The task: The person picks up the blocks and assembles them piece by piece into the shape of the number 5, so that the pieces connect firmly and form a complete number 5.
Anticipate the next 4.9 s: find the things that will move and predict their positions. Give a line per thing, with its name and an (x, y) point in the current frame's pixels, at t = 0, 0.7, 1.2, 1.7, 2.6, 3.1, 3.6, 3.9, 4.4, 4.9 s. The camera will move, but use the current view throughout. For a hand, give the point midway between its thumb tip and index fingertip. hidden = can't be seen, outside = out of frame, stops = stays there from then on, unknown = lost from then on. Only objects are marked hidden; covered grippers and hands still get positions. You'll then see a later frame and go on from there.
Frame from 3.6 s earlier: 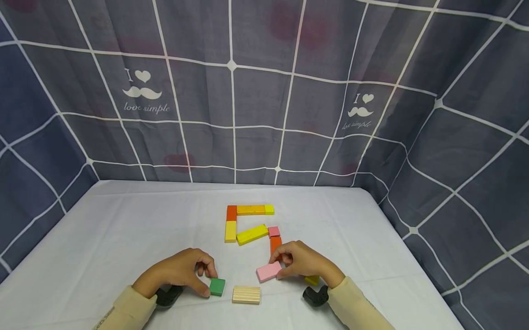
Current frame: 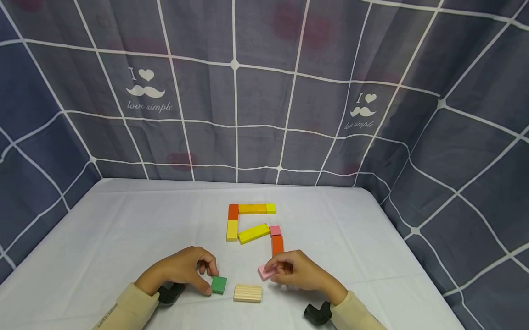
striped natural wood block: (248, 293) (248, 293) (248, 293) (247, 288) (246, 279) stops
right hand: (266, 280) (257, 291) (253, 300) (252, 294) (251, 283) (251, 281) (252, 280) (258, 275) (285, 262) (307, 261)

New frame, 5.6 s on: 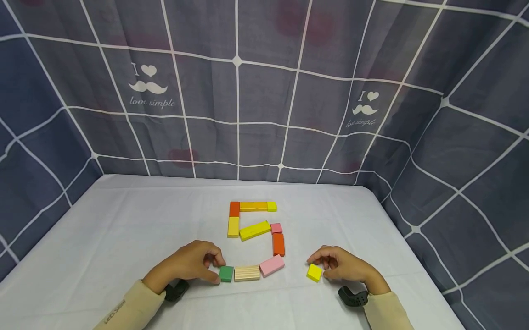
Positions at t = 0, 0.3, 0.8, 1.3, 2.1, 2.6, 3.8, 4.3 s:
yellow square block: (314, 272) (314, 273) (313, 273) (298, 261) (264, 248) (251, 251) stops
right hand: (315, 273) (314, 274) (314, 276) (300, 266) (264, 252) (250, 255) (276, 260) (278, 264)

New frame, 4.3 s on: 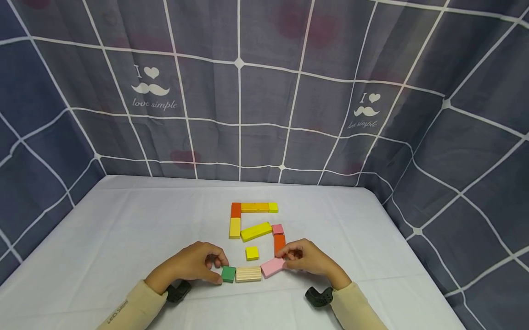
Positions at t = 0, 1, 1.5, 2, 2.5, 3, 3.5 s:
yellow square block: (252, 253) (252, 253) (252, 253) (252, 253) (238, 255) (219, 257) (215, 263)
left hand: (221, 280) (231, 262) (242, 258) (244, 260) (231, 260) (211, 263) (209, 268)

